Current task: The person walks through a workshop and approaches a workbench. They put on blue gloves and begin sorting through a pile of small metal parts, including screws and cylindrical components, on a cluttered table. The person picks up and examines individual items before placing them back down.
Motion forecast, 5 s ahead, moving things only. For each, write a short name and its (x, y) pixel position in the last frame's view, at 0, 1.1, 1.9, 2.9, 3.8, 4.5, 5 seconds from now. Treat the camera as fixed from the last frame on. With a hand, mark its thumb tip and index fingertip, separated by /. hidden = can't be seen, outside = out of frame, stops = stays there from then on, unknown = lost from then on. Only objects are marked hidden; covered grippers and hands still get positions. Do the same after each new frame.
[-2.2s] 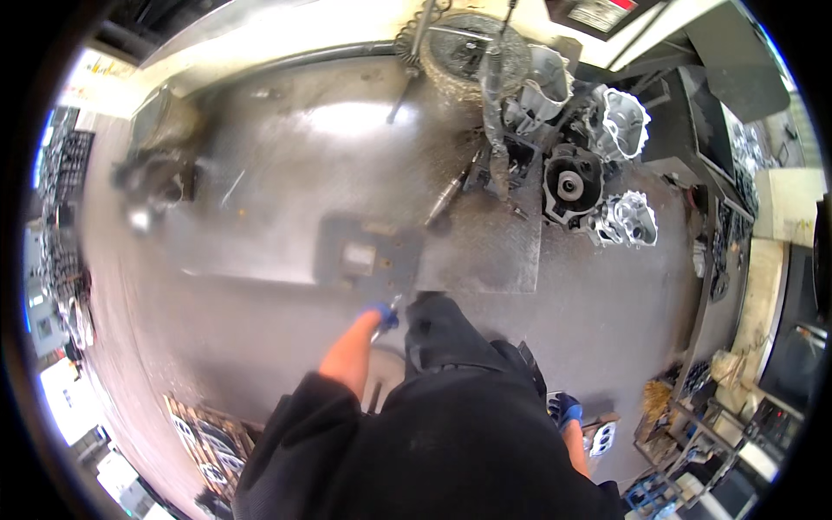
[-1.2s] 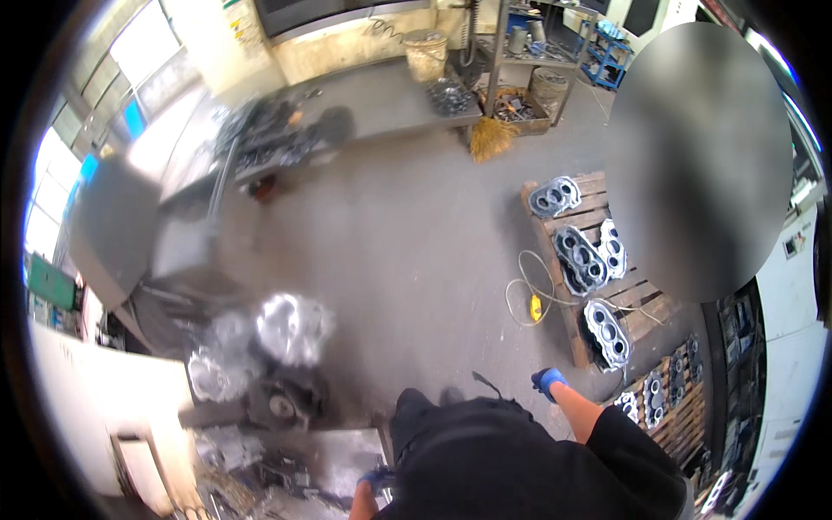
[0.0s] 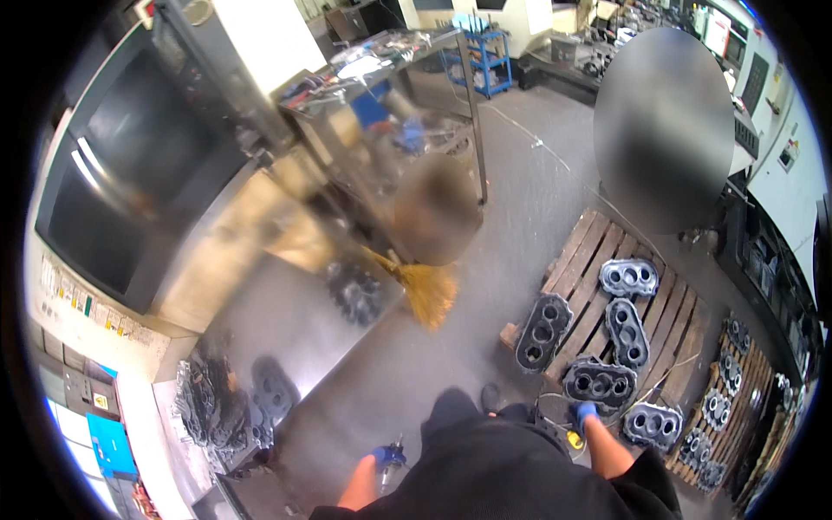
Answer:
metal tool holder: (391, 461) (422, 241) (499, 184) (414, 107) (322, 97) hidden hidden
blue coated work glove: (585, 413) (592, 286) (596, 140) (517, 75) (513, 81) (506, 82) (491, 87)
left hand: (406, 461)/(402, 458) (437, 241)/(431, 246) (508, 181)/(509, 188) (412, 104)/(412, 106) (322, 95)/(319, 95) (318, 105)/(319, 106) (323, 95)/(320, 98)
right hand: (566, 403)/(562, 409) (581, 277)/(574, 281) (583, 142)/(583, 146) (508, 76)/(508, 80) (506, 83)/(507, 89) (499, 85)/(500, 90) (485, 87)/(486, 91)

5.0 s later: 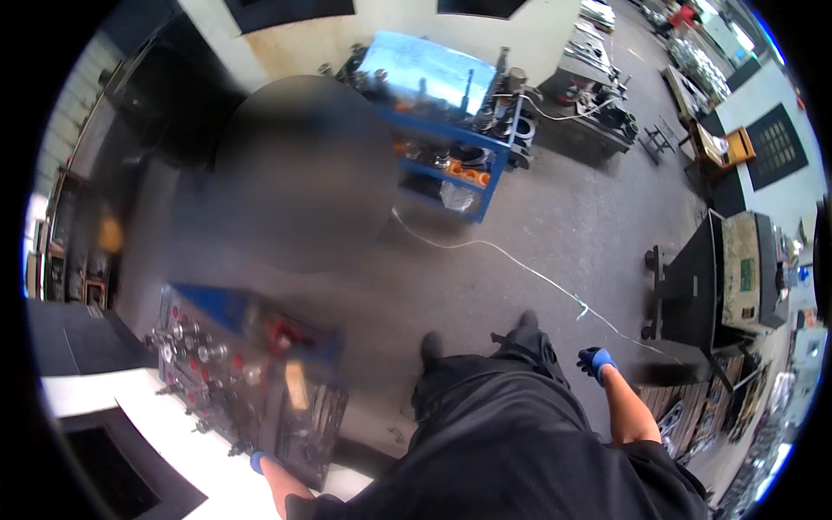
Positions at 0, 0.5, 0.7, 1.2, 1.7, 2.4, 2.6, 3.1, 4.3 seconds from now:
blue coated work glove: (595, 361) (606, 364) (617, 356) (608, 348) (618, 342) (692, 243) (700, 213) (684, 257) (726, 128)
left hand: (236, 434)/(237, 440) (252, 403)/(249, 411) (278, 360)/(269, 367) (460, 270)/(455, 273) (557, 183)/(553, 186) (607, 171)/(599, 171) (612, 161)/(604, 162) (645, 137)/(640, 137) (694, 110)/(690, 112)
right hand: (580, 354)/(578, 359) (597, 356)/(592, 360) (609, 344)/(604, 346) (608, 333)/(601, 338) (614, 327)/(608, 331) (692, 230)/(687, 235) (700, 203)/(696, 207) (680, 244)/(676, 251) (722, 121)/(719, 122)

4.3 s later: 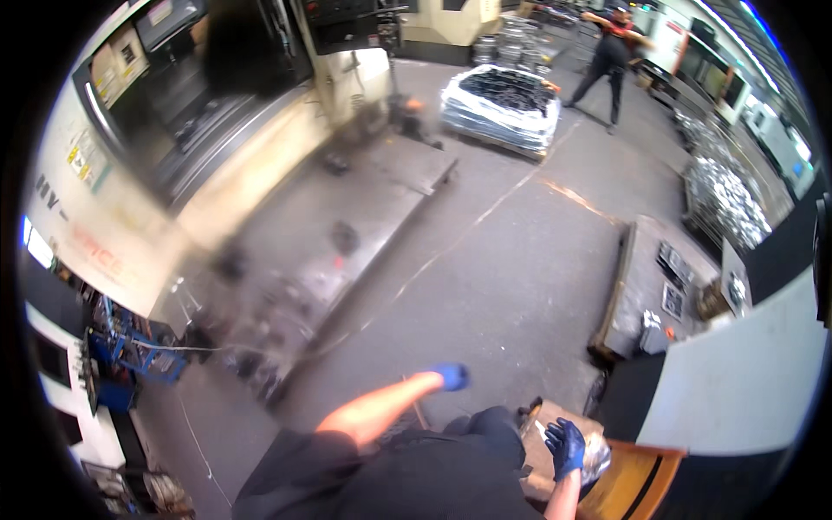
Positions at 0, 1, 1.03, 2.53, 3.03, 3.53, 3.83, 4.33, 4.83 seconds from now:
blue coated work glove: (566, 446) (598, 134) (599, 132) (643, 79) (652, 74) (655, 68) (647, 61) (631, 49) (636, 46)
left hand: (468, 385)/(463, 381) (580, 119)/(578, 123) (582, 116)/(579, 120) (637, 72)/(634, 74) (644, 67)/(642, 69) (649, 61)/(647, 62) (640, 55)/(638, 57) (622, 44)/(622, 47) (634, 44)/(633, 44)
right hand: (569, 422)/(558, 420) (588, 118)/(577, 120) (589, 115)/(579, 117) (642, 74)/(636, 74) (650, 69)/(644, 69) (655, 66)/(652, 68) (646, 55)/(643, 56) (637, 50)/(634, 50) (639, 48)/(637, 49)

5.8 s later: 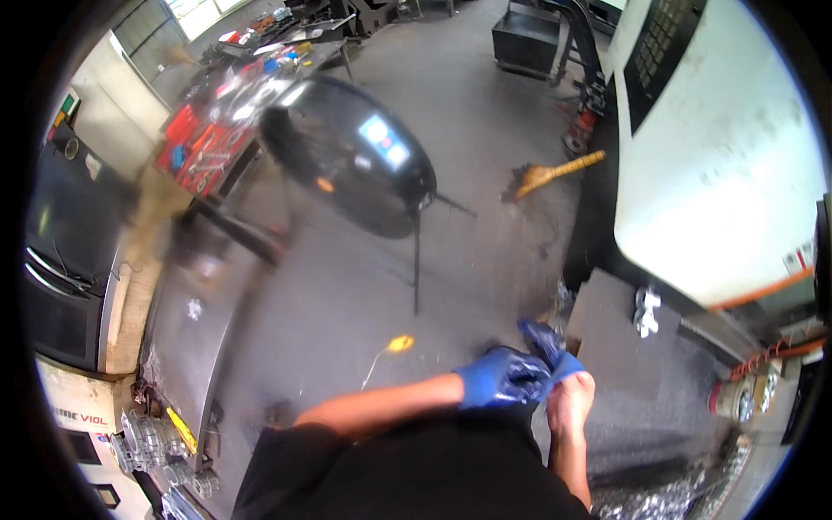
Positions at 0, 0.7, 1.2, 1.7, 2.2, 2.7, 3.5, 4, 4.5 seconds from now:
blue coated work glove: (550, 351) (510, 95) (469, 44) hidden hidden hidden outside outside outside
left hand: (534, 391)/(542, 380) (517, 94)/(517, 93) (455, 44)/(456, 45) (384, 84)/(381, 90) (431, 6)/(430, 11) outside outside outside outside
right hand: (558, 363)/(558, 371) (519, 93)/(513, 98) outside outside outside outside outside outside outside

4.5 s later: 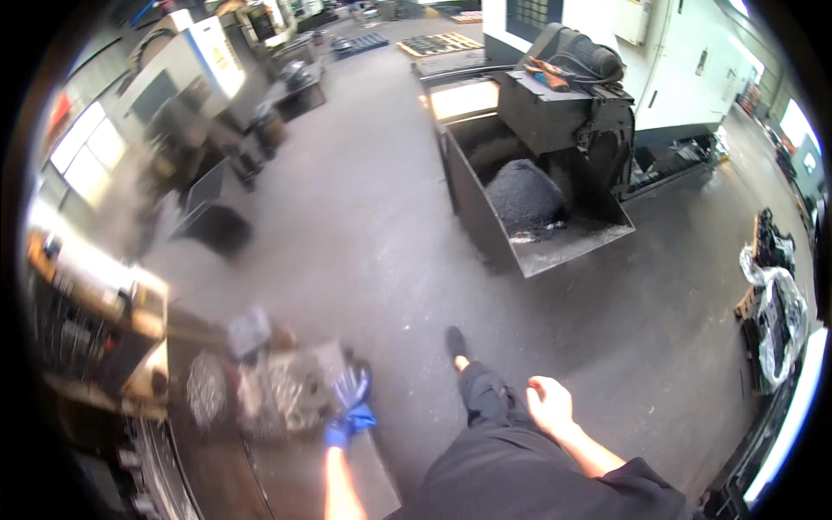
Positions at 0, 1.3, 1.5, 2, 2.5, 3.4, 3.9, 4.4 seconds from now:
blue coated work glove: (354, 396) (315, 154) (321, 168) (315, 119) (324, 94) (321, 39) (306, 32) (306, 33)
left hand: (352, 419)/(356, 423) (310, 161)/(308, 166) (315, 165)/(312, 172) (314, 117)/(312, 122) (315, 96)/(315, 97) (317, 39)/(316, 41) (304, 31)/(303, 32) (303, 33)/(303, 34)
right hand: (528, 388)/(530, 381) (362, 78)/(366, 79) (345, 63)/(347, 64) (397, 87)/(399, 90) (380, 66)/(380, 68) (337, 30)/(339, 32) outside (315, 1)/(315, 1)

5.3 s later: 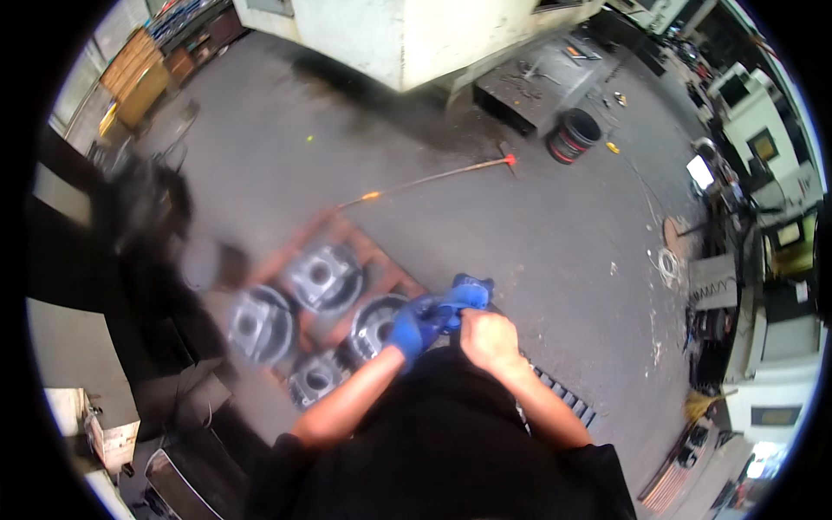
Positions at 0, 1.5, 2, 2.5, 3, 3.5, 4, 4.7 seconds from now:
blue coated work glove: (465, 298) (231, 66) (189, 47) (199, 28) (199, 16) (212, 7) stops
left hand: (448, 314)/(449, 307) (245, 66)/(248, 66) (202, 47)/(204, 47) (203, 26)/(205, 26) (204, 16)/(204, 16) (203, 6)/(205, 6) (198, 14)/(199, 14) (197, 22)/(197, 22)
right hand: (467, 319)/(468, 318) (226, 63)/(221, 71) (188, 41)/(181, 50) (199, 26)/(195, 33) (197, 14)/(195, 20) (211, 4)/(210, 10) (212, 10)/(213, 11) (210, 12)/(213, 13)

